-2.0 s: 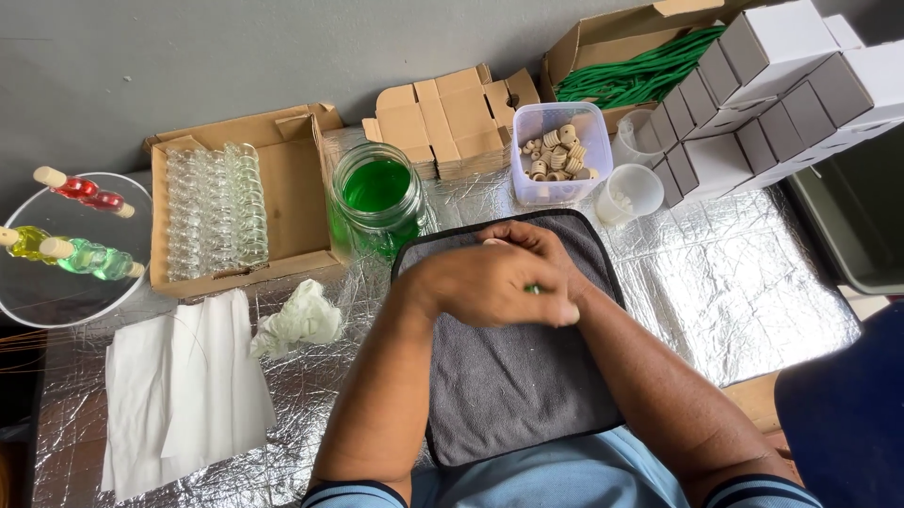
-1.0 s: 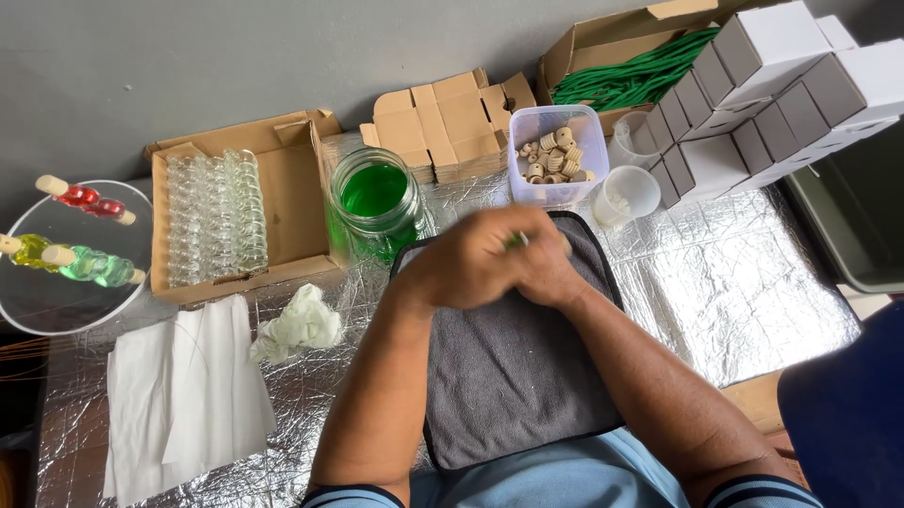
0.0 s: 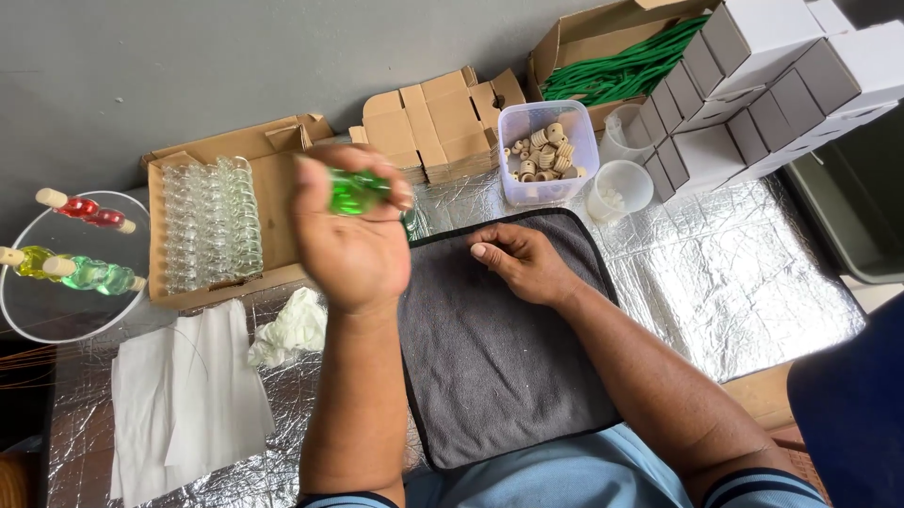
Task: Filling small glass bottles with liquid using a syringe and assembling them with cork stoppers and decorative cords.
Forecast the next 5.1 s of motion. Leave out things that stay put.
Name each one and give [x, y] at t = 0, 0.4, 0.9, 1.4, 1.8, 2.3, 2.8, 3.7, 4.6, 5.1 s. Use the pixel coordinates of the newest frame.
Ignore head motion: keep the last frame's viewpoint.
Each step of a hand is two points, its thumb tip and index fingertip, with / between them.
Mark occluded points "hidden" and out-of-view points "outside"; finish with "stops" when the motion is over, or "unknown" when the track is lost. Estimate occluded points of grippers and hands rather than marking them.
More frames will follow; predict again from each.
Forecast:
small glass bottle of green liquid: [355, 192] [488, 246] [322, 190] [521, 286] [331, 193] [532, 289] [423, 201] hidden [520, 281] [334, 187]
left hand: [312, 171]/[372, 172] [522, 242]/[514, 257] [263, 179]/[322, 160] [556, 297]/[537, 307] [276, 180]/[338, 165] [567, 297]/[546, 309] [390, 171]/[433, 186] [515, 219]/[534, 243] [553, 283]/[544, 292] [284, 172]/[334, 161]
right hand: [475, 250]/[470, 250] [476, 256]/[474, 255] [475, 252]/[469, 251] [493, 256]/[484, 246] [474, 251]/[470, 249] [476, 247]/[470, 247] [477, 252]/[472, 251] [482, 251]/[484, 258] [478, 252]/[471, 250] [475, 252]/[469, 250]

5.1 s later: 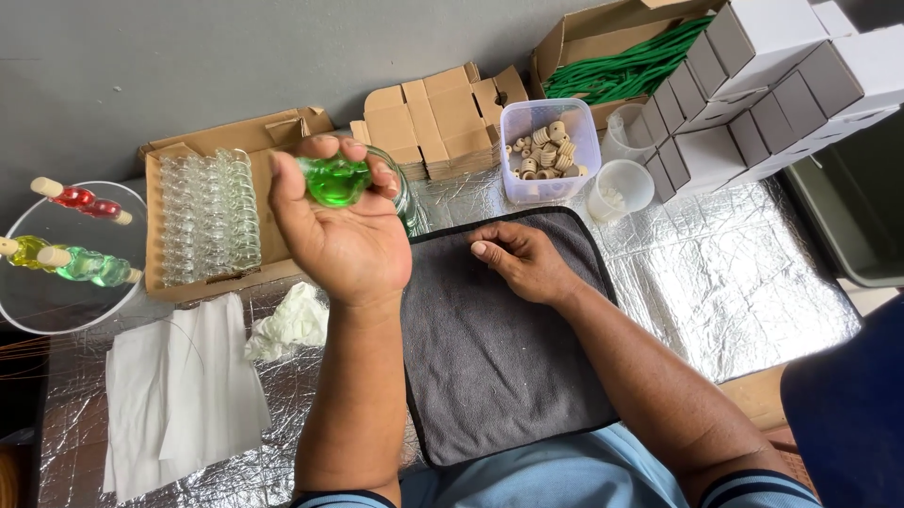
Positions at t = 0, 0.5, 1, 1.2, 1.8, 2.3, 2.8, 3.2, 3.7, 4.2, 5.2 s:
small glass bottle of green liquid: [335, 179] [502, 243] [516, 274] [521, 285] [473, 225] [377, 185] [515, 285] [335, 184] [509, 288] [316, 184] [415, 188]
left hand: [284, 163]/[335, 153] [534, 241]/[538, 251] [495, 204]/[514, 221] [554, 303]/[535, 311] [456, 197]/[492, 214] [336, 161]/[394, 160] [561, 286]/[546, 300] [292, 168]/[347, 159] [546, 296]/[526, 310] [262, 171]/[317, 157] [395, 154]/[433, 172]
right hand: [474, 248]/[468, 246] [502, 250]/[497, 245] [472, 248]/[474, 253] [477, 244]/[469, 243] [473, 248]/[468, 245] [474, 248]/[469, 247] [481, 258]/[478, 251] [473, 248]/[468, 247] [474, 257]/[467, 248] [473, 248]/[468, 249] [475, 249]/[473, 252]

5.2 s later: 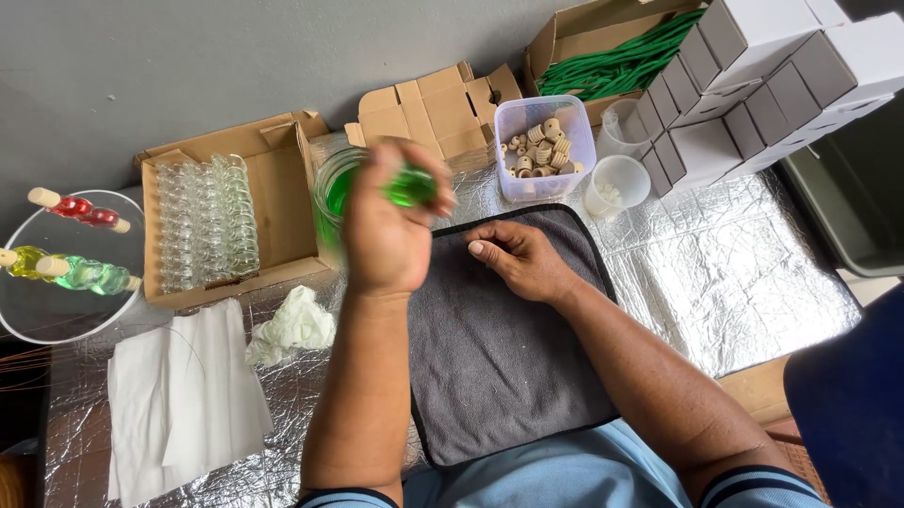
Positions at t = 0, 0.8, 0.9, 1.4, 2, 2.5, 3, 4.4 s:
small glass bottle of green liquid: [408, 188] [464, 176] [471, 185] [472, 199] [475, 201] [474, 200] [478, 201] [461, 206]
left hand: [387, 154]/[426, 171] [484, 170]/[484, 160] [494, 176]/[492, 169] [486, 198]/[482, 183] [491, 202]/[478, 181] [494, 190]/[487, 183] [500, 192]/[495, 185] [518, 294]/[514, 271]
right hand: [472, 247]/[470, 251] [566, 136]/[559, 127] [559, 131]/[551, 119] [562, 146]/[545, 135] [574, 146]/[566, 149] [566, 150]/[559, 150] [561, 150]/[545, 138] [580, 82]/[558, 73]

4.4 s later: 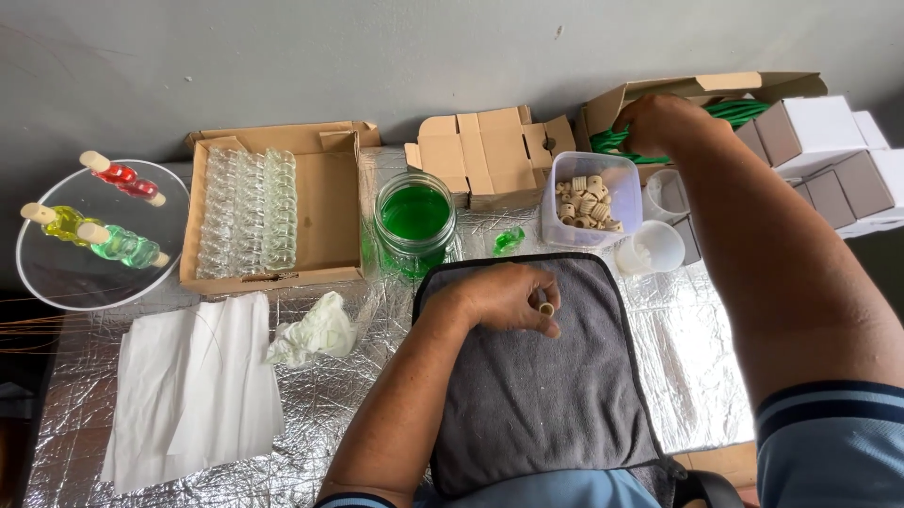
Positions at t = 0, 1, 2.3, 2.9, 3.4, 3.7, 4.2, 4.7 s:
green cord: [610, 138] [623, 116] [522, 226] [442, 247] [554, 370] [506, 362] stops
left hand: [556, 336]/[552, 313] [554, 326]/[547, 309] [435, 237]/[445, 247] [242, 259]/[261, 247] [619, 298]/[601, 305] [587, 263]/[590, 285] [591, 268]/[584, 291] [598, 256]/[597, 278]
right hand: [634, 145]/[612, 131] [660, 106]/[656, 107] [620, 258]/[614, 237] [642, 267]/[631, 253] [600, 288]/[602, 275] [629, 269]/[629, 250] [643, 255]/[643, 241] [622, 254]/[613, 231]

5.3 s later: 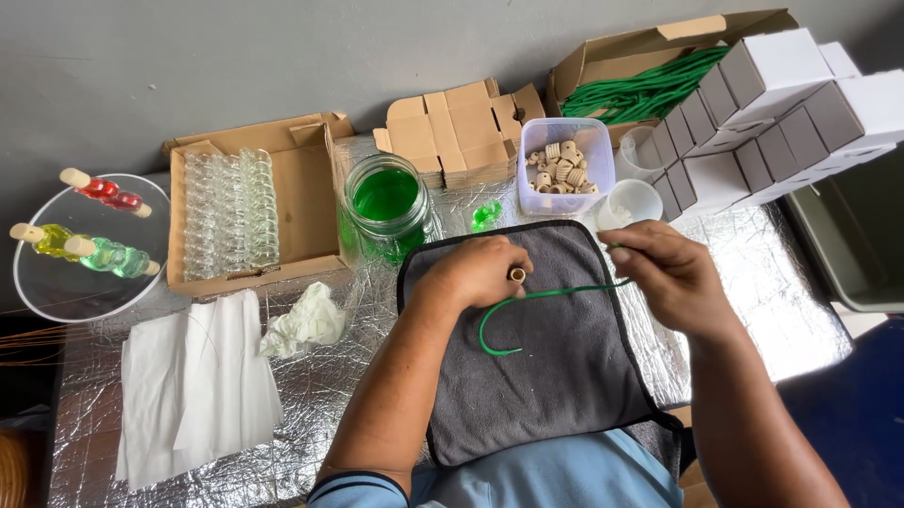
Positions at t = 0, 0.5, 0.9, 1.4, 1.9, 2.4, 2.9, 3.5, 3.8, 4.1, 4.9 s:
wooden bottle cap: [517, 275] [511, 199] [491, 179] [494, 180] [496, 179] [495, 180] [497, 182] [491, 184] stops
green cord: [557, 292] [534, 277] [519, 255] [514, 241] [515, 238] [515, 236] [511, 238] stops
left hand: [525, 296]/[530, 274] [520, 219]/[501, 175] [498, 198]/[487, 154] [498, 190]/[493, 149] [499, 195]/[492, 152] [501, 195]/[491, 153] [498, 192]/[487, 149] [494, 194]/[482, 163] [490, 192]/[476, 161] [492, 195]/[480, 164] [499, 194]/[476, 162]
right hand: [618, 256]/[605, 236] [556, 209]/[561, 196] [528, 189]/[554, 171] [519, 183]/[542, 170] [518, 179]/[538, 170] [518, 179]/[538, 170] [512, 181]/[527, 171] [504, 183]/[513, 170] [502, 181]/[508, 162] [511, 186]/[523, 162] [501, 177]/[495, 158]

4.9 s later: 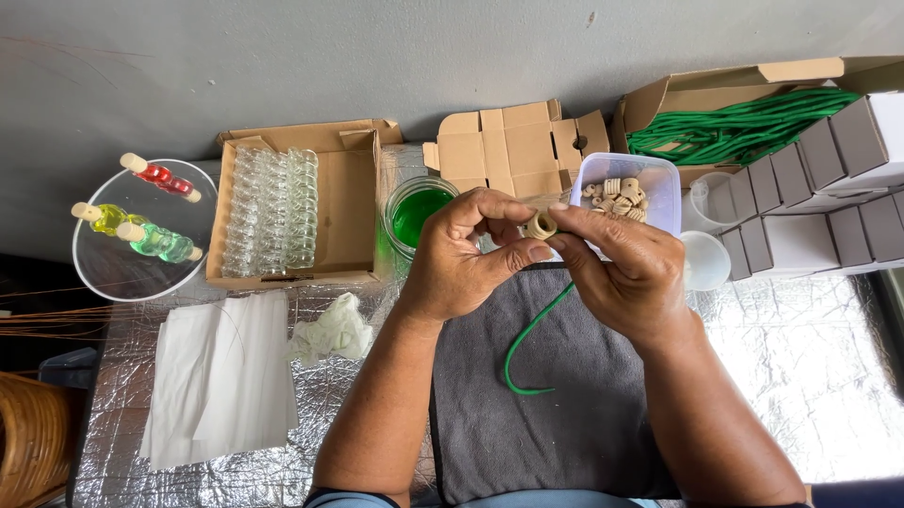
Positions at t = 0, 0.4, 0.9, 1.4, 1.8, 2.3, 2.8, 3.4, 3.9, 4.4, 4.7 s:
wooden bottle cap: [541, 224] [543, 227] [549, 221] [562, 225] [572, 223] [566, 224] [592, 194] [593, 185] stops
green cord: [554, 302] [558, 301] [560, 297] [557, 292] [568, 293] [588, 309] [592, 292] [580, 253] [595, 218] [597, 210] [588, 171]
left hand: [550, 250]/[530, 211] [523, 227]/[533, 210] [527, 210]/[538, 210] [511, 205]/[523, 207] [532, 216]/[540, 205] [571, 208]/[565, 210] [603, 154]/[589, 166] [542, 100]/[526, 121] [483, 64]/[471, 94] [456, 56]/[452, 83] [422, 37]/[420, 60]
right hand: [556, 230]/[552, 211] [554, 228]/[549, 210] [556, 226]/[553, 208] [542, 231]/[548, 201] [550, 233]/[555, 202] [552, 236]/[539, 198] [599, 187]/[575, 194] stops

